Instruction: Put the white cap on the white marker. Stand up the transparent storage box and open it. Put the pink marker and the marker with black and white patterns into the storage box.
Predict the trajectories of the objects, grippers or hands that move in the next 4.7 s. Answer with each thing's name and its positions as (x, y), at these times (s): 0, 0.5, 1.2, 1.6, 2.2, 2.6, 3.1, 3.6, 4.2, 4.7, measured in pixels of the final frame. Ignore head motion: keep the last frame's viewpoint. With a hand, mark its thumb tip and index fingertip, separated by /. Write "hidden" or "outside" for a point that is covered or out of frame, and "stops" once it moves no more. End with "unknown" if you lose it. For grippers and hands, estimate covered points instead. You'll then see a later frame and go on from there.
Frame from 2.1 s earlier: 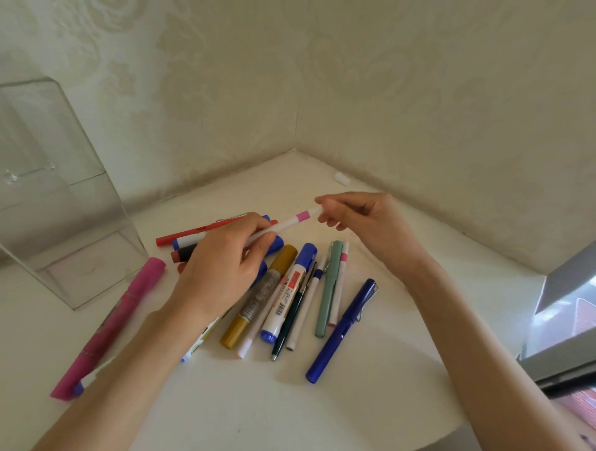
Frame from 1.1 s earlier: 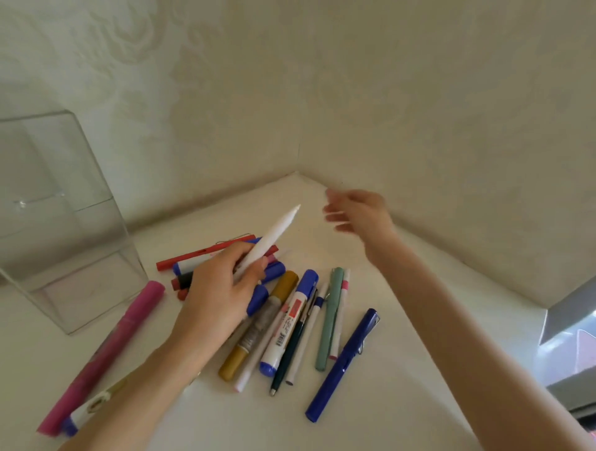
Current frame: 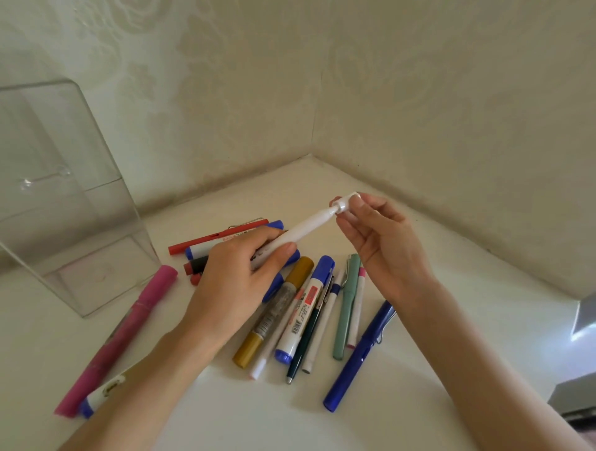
clear lidded storage box: (67, 200) (67, 200) (67, 200) (67, 200) (111, 215) (72, 181) (109, 165) (109, 202) stops
thick pink marker: (118, 339) (118, 339) (118, 339) (118, 339) (118, 339) (118, 339) (118, 339) (118, 339) (166, 324) (99, 293)
blue-capped whiteboard marker: (110, 391) (110, 391) (110, 391) (110, 391) (110, 391) (110, 391) (110, 391) (110, 391) (175, 362) (67, 358)
all-white marker: (293, 236) (290, 235) (390, 308) hidden hidden hidden hidden hidden hidden hidden
left hand: (295, 246)/(298, 242) (292, 246)/(300, 243) (127, 301)/(133, 301) outside (78, 232)/(9, 137) outside (40, 59)/(60, 25) (45, 131)/(15, 88) (190, 361)/(157, 305) (129, 340)/(102, 347)
right hand: (355, 202)/(353, 197) (337, 209)/(338, 206) (377, 236)/(383, 240) (295, 186)/(296, 185) (149, 190)/(148, 150) (108, 21)/outside outside (155, 15)/(180, 2) (243, 331)/(228, 306) (178, 287)/(186, 245)

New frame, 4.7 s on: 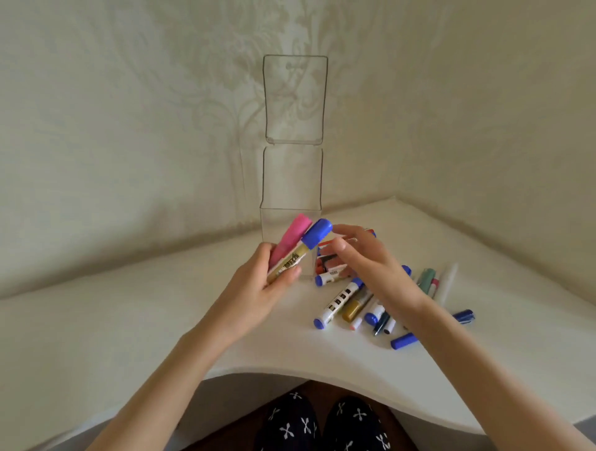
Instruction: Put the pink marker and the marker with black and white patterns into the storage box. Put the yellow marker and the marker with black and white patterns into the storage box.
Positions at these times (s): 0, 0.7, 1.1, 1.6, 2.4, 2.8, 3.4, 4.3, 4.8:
thick pink marker: (285, 245) (271, 183) (274, 228) (275, 234) stops
blue-capped whiteboard marker: (294, 255) (311, 203) (297, 234) stops
blue-capped whiteboard marker: (339, 302) (339, 302) (339, 302) (355, 285) (343, 284) (335, 284) (250, 145) (296, 217) (301, 210)
blue-capped whiteboard marker: (380, 307) (380, 307) (380, 307) (380, 307) (379, 253) (379, 228) (354, 119) (310, 239) (310, 239)
yellow marker: (359, 303) (359, 303) (359, 303) (359, 303) (382, 271) (348, 233) (219, 117) (253, 161) (306, 145)
thin white marker with pale pink band: (362, 315) (362, 315) (362, 315) (362, 315) (355, 286) (351, 269) (318, 146) hidden hidden
left hand: (301, 266)/(291, 266) (277, 178)/(266, 126) (281, 204)/(277, 198) (359, 280)/(353, 276) (385, 287)/(374, 284) (383, 230)/(384, 231) (249, 99)/(249, 104) (271, 156)/(268, 153) (283, 186)/(258, 147)
right hand: (334, 239)/(326, 230) (301, 181)/(308, 167) (360, 199)/(354, 201) (397, 294)/(370, 275) (424, 268)/(440, 264) (372, 207)/(359, 217) (347, 106)/(346, 114) (294, 187)/(298, 198) (312, 124)/(326, 91)

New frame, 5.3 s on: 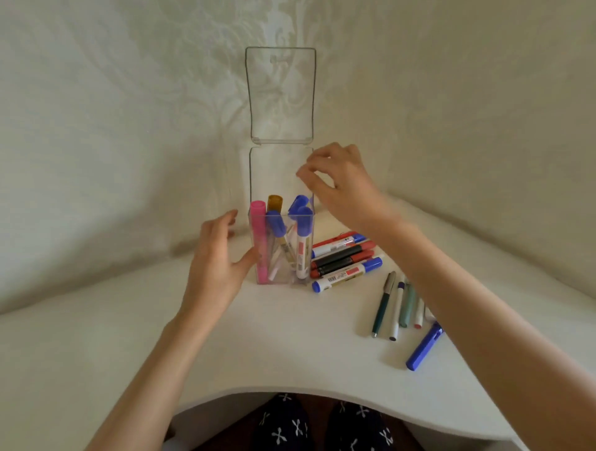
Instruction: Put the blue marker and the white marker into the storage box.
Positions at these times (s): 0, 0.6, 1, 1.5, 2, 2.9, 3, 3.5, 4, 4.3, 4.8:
blue-capped whiteboard marker: (347, 275) (364, 271) (368, 267) (360, 232) (269, 141) (273, 238) stops
blue fountain pen: (426, 344) (426, 344) (447, 333) (447, 328) (392, 223) (353, 190) (345, 186) (240, 134) (262, 181) (282, 241) (282, 241)
all-white marker: (430, 313) (430, 313) (429, 255) (440, 234) (394, 134) (380, 92) (376, 86) (333, 159) (306, 182) (304, 191) (302, 202)
thin white marker with pink band: hidden hidden hidden (369, 213) (265, 124) hidden hidden hidden hidden hidden hidden
left hand: (259, 247)/(239, 213) (361, 271)/(356, 258) (356, 275)/(348, 263) (362, 241)/(356, 236) (281, 136)/(261, 104) (343, 183)/(328, 184) (351, 202)/(336, 194) (258, 154)/(230, 102) (271, 187)/(257, 133) (258, 188)/(264, 174) (365, 277)/(362, 272)
right hand: (302, 170)/(300, 175) (419, 280)/(462, 301) (410, 271)/(418, 265) (428, 256)/(431, 247) (380, 175)/(383, 162) (365, 134)/(360, 125) (359, 128)/(354, 119) (348, 149)/(354, 139) (297, 167)/(307, 147) (291, 186)/(298, 193) (418, 235)/(419, 238)

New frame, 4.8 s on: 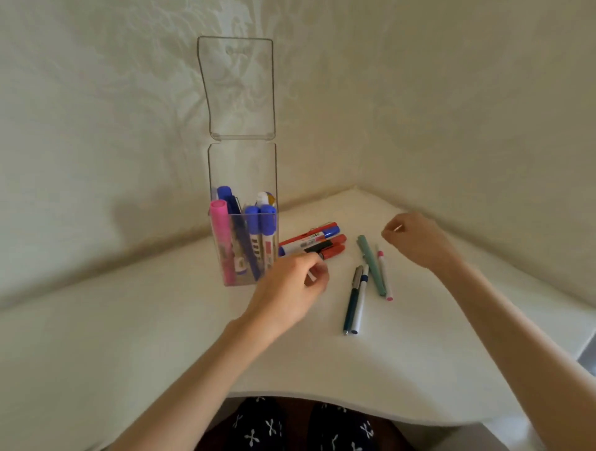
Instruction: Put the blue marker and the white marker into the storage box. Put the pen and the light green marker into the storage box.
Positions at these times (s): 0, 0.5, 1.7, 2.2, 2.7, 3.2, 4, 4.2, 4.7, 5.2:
thin white marker with pink band: (385, 272) (385, 272) (360, 145) (305, 130) (310, 128) (267, 154) (257, 160) (251, 161) (259, 238) (259, 238)
light green pen: (372, 265) (386, 268) (328, 174) (278, 145) (285, 143) (252, 169) (240, 245) stops
dark green and silver pen: (353, 300) (344, 273) (223, 141) (203, 147) (220, 190) (219, 249) stops
thin white marker with blue band: (360, 299) (350, 276) (231, 125) (219, 144) (233, 201) (234, 221) hidden hidden hidden hidden
left hand: (331, 273)/(329, 269) (354, 277)/(334, 274) (235, 118)/(236, 125) (228, 137)/(214, 132) (238, 182)/(221, 177) (223, 207)/(221, 199) (228, 181)/(243, 172) (227, 196)/(244, 193) (223, 209)/(233, 199) (331, 253)/(328, 232)
right hand: (385, 229)/(387, 232) (367, 253)/(381, 243) (331, 143)/(343, 120) (286, 121)/(301, 88) (290, 118)/(307, 85) (249, 148)/(265, 126) (245, 118)/(261, 157) (234, 130)/(254, 137) (244, 168)/(245, 196) (382, 236)/(372, 236)

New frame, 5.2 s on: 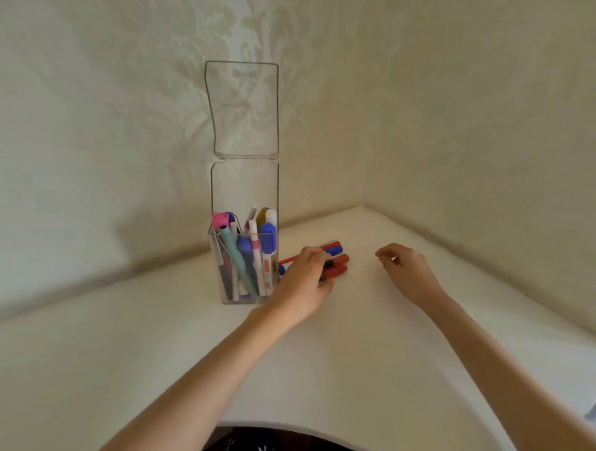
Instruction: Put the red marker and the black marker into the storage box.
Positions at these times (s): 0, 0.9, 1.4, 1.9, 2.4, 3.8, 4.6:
blue-capped whiteboard marker: (307, 260) (321, 245) (329, 236) (280, 172) (287, 138) (264, 192) (257, 260)
thin white marker with orange band: hidden hidden (321, 247) (257, 216) (253, 188) (266, 264) (266, 264)
black marker with red ends: (331, 263) (274, 246) (238, 235) (220, 164) (171, 176) (187, 164) (257, 156)
black marker with red clip cap: (331, 273) (307, 267) (227, 245) (201, 185) (163, 194) (170, 171) (180, 158)
left hand: (332, 274)/(330, 252) (325, 265)/(324, 269) (266, 228)/(264, 233) (246, 176)/(246, 178) (184, 158)/(183, 167) (180, 133)/(185, 131) (203, 121)/(208, 133)
right hand: (386, 258)/(376, 257) (314, 281)/(310, 261) (317, 240)/(317, 252) (253, 177)/(254, 182) (261, 151)/(276, 116) (253, 178)/(254, 142) (275, 107)/(272, 97)

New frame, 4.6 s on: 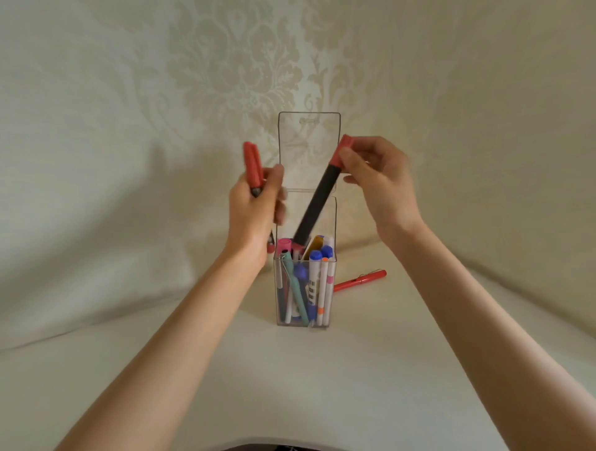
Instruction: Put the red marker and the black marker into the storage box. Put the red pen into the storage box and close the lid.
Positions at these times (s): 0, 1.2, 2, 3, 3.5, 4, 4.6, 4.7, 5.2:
black marker with red ends: (322, 192) hidden hidden (327, 241) stops
black marker with red clip cap: (258, 193) (269, 212) (301, 276) stops
red fountain pen: (359, 280) (359, 280) (359, 280) (379, 281) (396, 279) (316, 213) (297, 253) stops
left hand: (283, 164)/(285, 174) (274, 184)/(255, 164) (306, 249)/(295, 256) (367, 283)/(368, 279) (396, 313)/(382, 291) (305, 282)/(281, 245) (266, 214)/(264, 200) (269, 175)/(267, 153) (263, 210)/(272, 152)
right hand: (344, 152)/(341, 144) (327, 246)/(297, 240) (336, 241)/(316, 245) (407, 275)/(407, 264) (408, 261)/(415, 234) (324, 198)/(325, 166) (345, 180)/(334, 180) (349, 144)/(340, 154) (353, 156)/(337, 165)

